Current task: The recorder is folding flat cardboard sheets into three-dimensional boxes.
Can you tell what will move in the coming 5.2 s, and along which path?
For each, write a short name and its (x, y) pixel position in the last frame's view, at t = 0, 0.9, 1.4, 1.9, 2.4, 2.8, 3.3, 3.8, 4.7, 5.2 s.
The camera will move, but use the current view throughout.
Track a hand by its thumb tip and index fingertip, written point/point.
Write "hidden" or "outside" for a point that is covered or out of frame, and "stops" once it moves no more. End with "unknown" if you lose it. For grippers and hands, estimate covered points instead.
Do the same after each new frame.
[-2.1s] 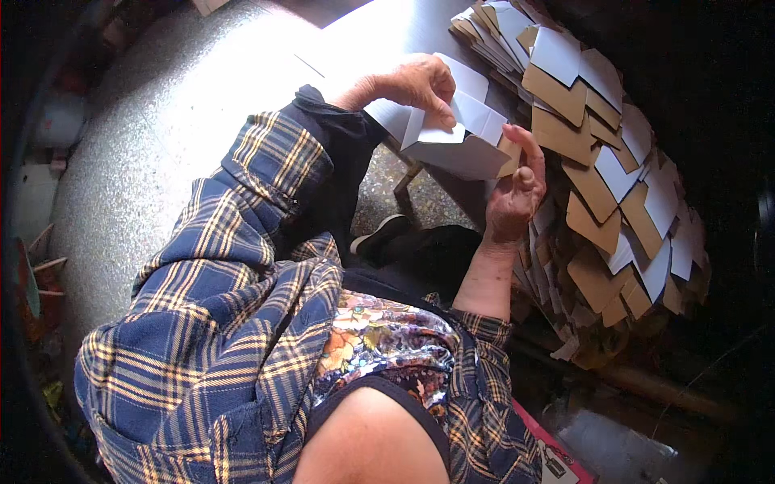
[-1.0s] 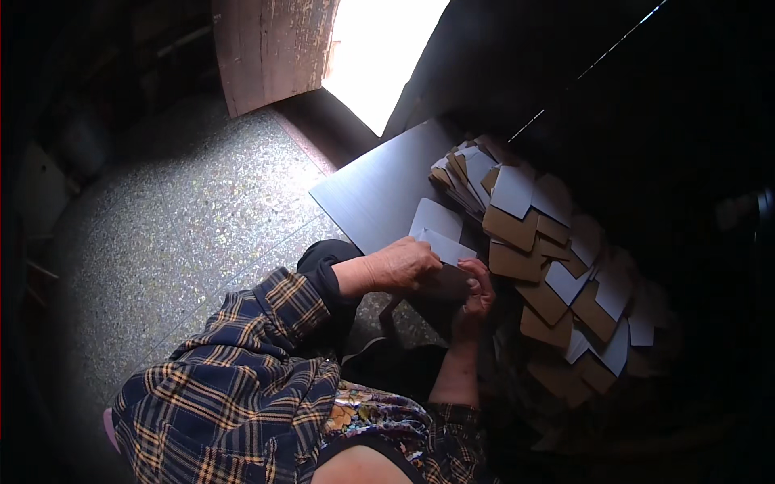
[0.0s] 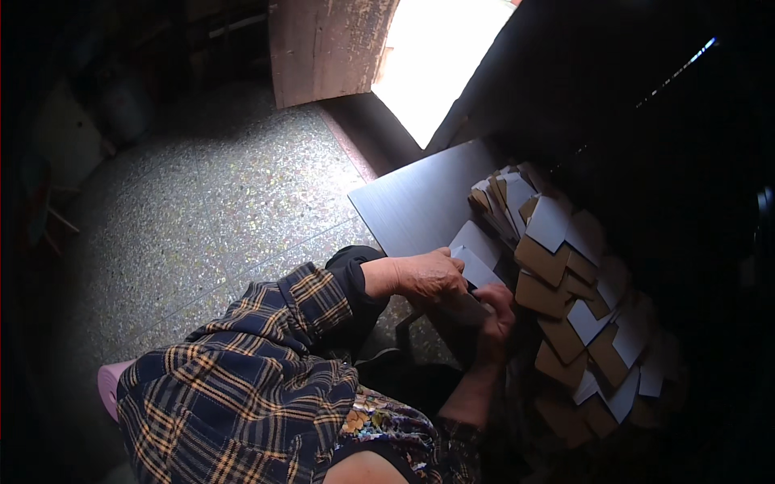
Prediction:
left hand: (441, 309)/(453, 307) (464, 305)/(468, 293) (470, 282)/(459, 279) (458, 289)/(464, 267) (452, 294)/(462, 268) (452, 297)/(460, 269) (454, 300)/(459, 275) (457, 299)/(475, 260) (451, 302)/(481, 265) (451, 298)/(489, 251)
right hand: (482, 307)/(477, 296) (469, 305)/(471, 299) (508, 298)/(491, 290) (478, 291)/(493, 278) (471, 285)/(478, 283) (473, 284)/(474, 284) (469, 285)/(470, 287) (473, 282)/(476, 285) (464, 279)/(465, 279) (475, 287)/(483, 276)

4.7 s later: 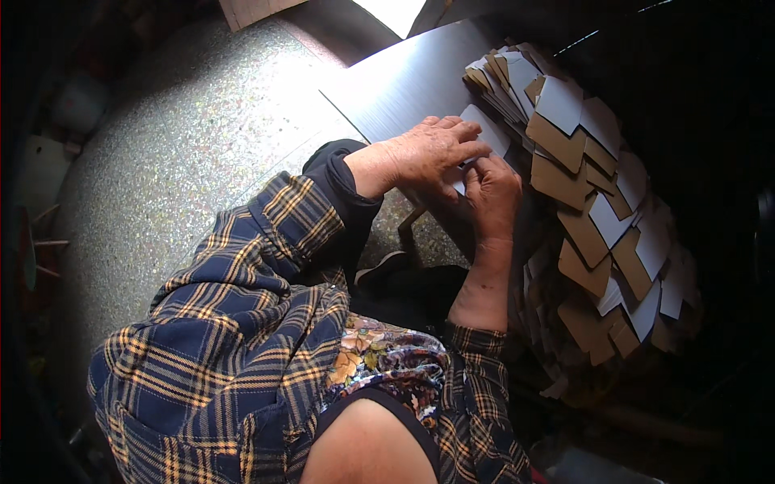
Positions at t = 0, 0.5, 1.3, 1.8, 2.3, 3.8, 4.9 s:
white cardboard box: (472, 157) (476, 160) (477, 150) (502, 129) (499, 149) (477, 121) (495, 135)
left hand: (457, 195)/(489, 149) (456, 190)/(499, 133) (470, 183)/(495, 99) (436, 117)/(449, 103) (483, 145)/(490, 108) (447, 129)/(448, 73) (459, 145)/(459, 101)
right hand: (470, 167)/(471, 167) (484, 175)/(493, 162) (454, 183)/(518, 144) (465, 174)/(534, 154) (452, 194)/(475, 171) (477, 160)/(490, 139) (490, 185)/(509, 154)

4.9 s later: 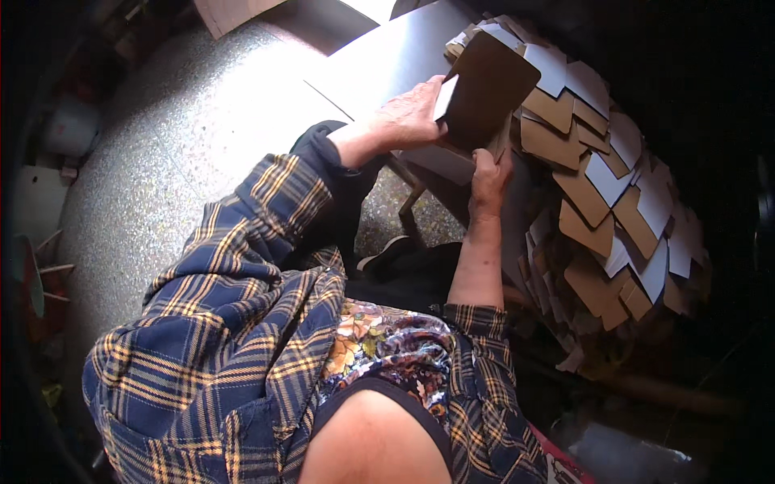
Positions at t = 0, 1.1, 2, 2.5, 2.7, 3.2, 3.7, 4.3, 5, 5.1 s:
white cardboard box: (480, 103) (483, 123) (487, 126) (511, 126) (513, 125) (520, 126) (489, 117) (485, 90) (489, 104) (495, 101)
left hand: (444, 115)/(439, 73) (465, 118)/(460, 77) (463, 104)/(460, 87) (475, 122)/(477, 96) (467, 120)/(481, 86) (458, 92)/(476, 68) (447, 58)/(468, 72) (424, 62)/(462, 54) (462, 123)/(462, 38) (454, 137)/(467, 46)
right hand: (481, 153)/(497, 121) (445, 178)/(518, 137) (445, 177)/(524, 142) (455, 174)/(560, 155) (454, 173)/(563, 149) (458, 162)/(577, 150) (514, 168)/(515, 143) (546, 152)/(536, 129) (557, 130)/(543, 115) (521, 109)/(522, 98)

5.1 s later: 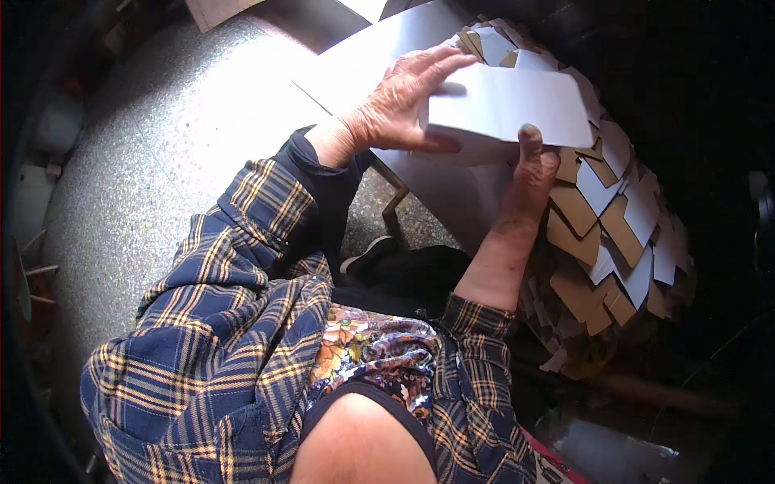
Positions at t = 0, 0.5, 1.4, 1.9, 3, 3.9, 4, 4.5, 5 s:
white cardboard box: (496, 115) (479, 99) (459, 119) (456, 132) (460, 92) hidden hidden hidden hidden
white cardboard box: (590, 109) (590, 109) (590, 109) (590, 109) (590, 109) (590, 109) (590, 109) (548, 100) (446, 78)
left hand: (453, 149)/(473, 58) (397, 21)/(454, 45) (410, 38)/(418, 59) (424, 61)/(434, 67) (400, 38)/(409, 53) (427, 59)/(431, 65) (432, 61)/(437, 68) (431, 62)/(435, 68) (405, 48)/(410, 45)
right hand: (522, 125)/(523, 113) (489, 136)/(511, 119) (468, 146)/(480, 149) (473, 154)/(480, 156) (503, 138)/(495, 133) (514, 123)/(534, 93) (517, 124)/(535, 96) (560, 114)/(562, 101) (445, 149)/(444, 136)

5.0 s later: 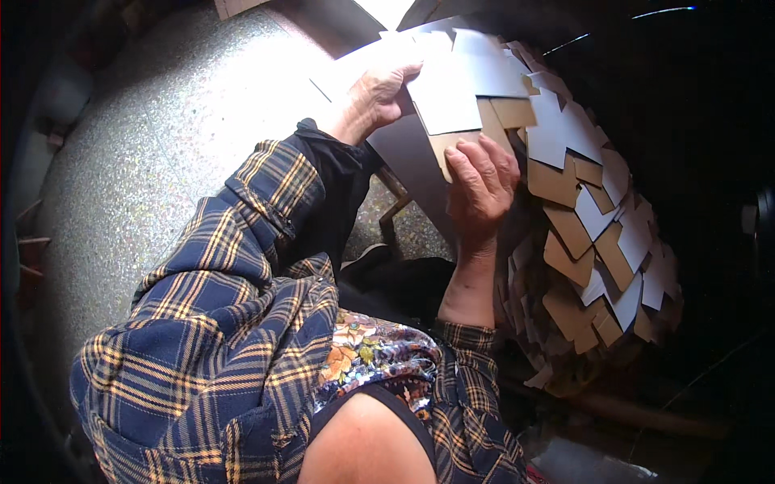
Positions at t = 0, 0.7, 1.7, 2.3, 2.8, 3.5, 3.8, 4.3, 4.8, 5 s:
white cardboard box: (466, 97) (466, 120) (476, 138) (447, 168) (451, 167) (457, 179) (452, 180) (478, 174) (477, 167) (489, 172)
left hand: (419, 59)/(424, 57) (445, 84)/(451, 88) (448, 57)/(460, 88) (454, 92)/(465, 92) (447, 122)/(458, 115) (445, 134)/(462, 125) (458, 122)/(466, 109) (472, 142)/(498, 102) (476, 141)/(479, 103) (484, 149)/(489, 108)
right hand: (452, 163)/(452, 150) (516, 157)/(551, 134) (534, 148)/(565, 122) (455, 173)/(457, 157) (478, 172)/(486, 166) (505, 155)/(514, 125) (488, 152)/(488, 135) (508, 153)/(507, 136) (507, 159)/(507, 140) (505, 166)/(508, 137)

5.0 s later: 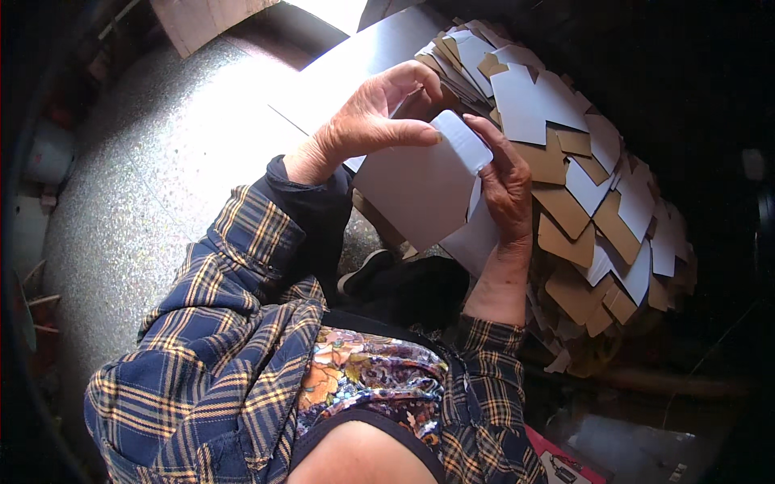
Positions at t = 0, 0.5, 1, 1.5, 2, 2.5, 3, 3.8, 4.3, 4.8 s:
white cardboard box: (424, 169) (421, 182) (422, 198) (424, 184) (424, 177) (423, 184) (425, 182) (427, 180) (425, 176) (422, 172)
left hand: (438, 139)/(440, 93) (443, 153)/(448, 106) (443, 175)/(447, 127) (449, 177)/(462, 101) (440, 177)/(445, 109) (439, 177)/(442, 111) (444, 171)/(443, 105) (444, 160)/(442, 119) (441, 130)/(427, 108) (440, 137)/(439, 106)
right hand: (474, 152)/(470, 120) (470, 183)/(452, 159) (468, 198)/(449, 177) (476, 177)/(462, 161) (474, 168)/(458, 158) (472, 204)/(470, 172) (494, 210)/(495, 185) (491, 194)/(494, 177) (486, 190)/(485, 161) (476, 188)/(483, 153)

